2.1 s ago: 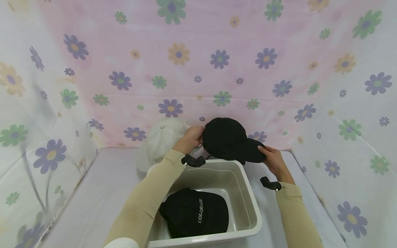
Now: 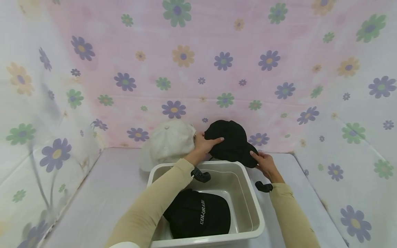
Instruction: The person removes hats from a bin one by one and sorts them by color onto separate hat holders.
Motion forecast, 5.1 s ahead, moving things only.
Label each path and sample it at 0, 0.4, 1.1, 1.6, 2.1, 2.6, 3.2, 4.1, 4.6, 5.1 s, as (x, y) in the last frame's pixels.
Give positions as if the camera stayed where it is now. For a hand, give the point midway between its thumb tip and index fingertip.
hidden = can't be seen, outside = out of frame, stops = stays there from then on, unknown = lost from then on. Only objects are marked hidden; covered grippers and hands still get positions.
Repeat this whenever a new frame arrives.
black baseball cap with white lettering: (198, 214) (198, 214) (198, 214) (198, 214) (198, 214) (198, 214) (197, 217) (198, 218) (199, 212) (204, 192)
left hand: (210, 136) (211, 135) (207, 128) (182, 148) (154, 184) (161, 185) (161, 185) unknown
right hand: (247, 152) (249, 151) (254, 151) (222, 177) (187, 192) (176, 209) (170, 210) (168, 213) (179, 202) (198, 172)

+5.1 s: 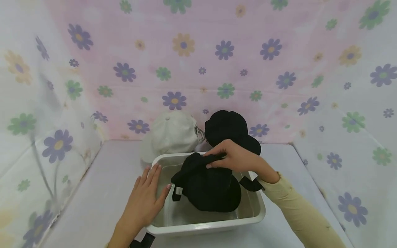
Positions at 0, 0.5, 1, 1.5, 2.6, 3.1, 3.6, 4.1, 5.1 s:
black baseball cap with white lettering: (207, 183) (235, 141) (235, 119) (230, 131) (230, 133) (230, 131) (230, 131) stops
right hand: (201, 163) (239, 117) (239, 93) (222, 110) (227, 118) (238, 119) (250, 132) (253, 141) (253, 141)

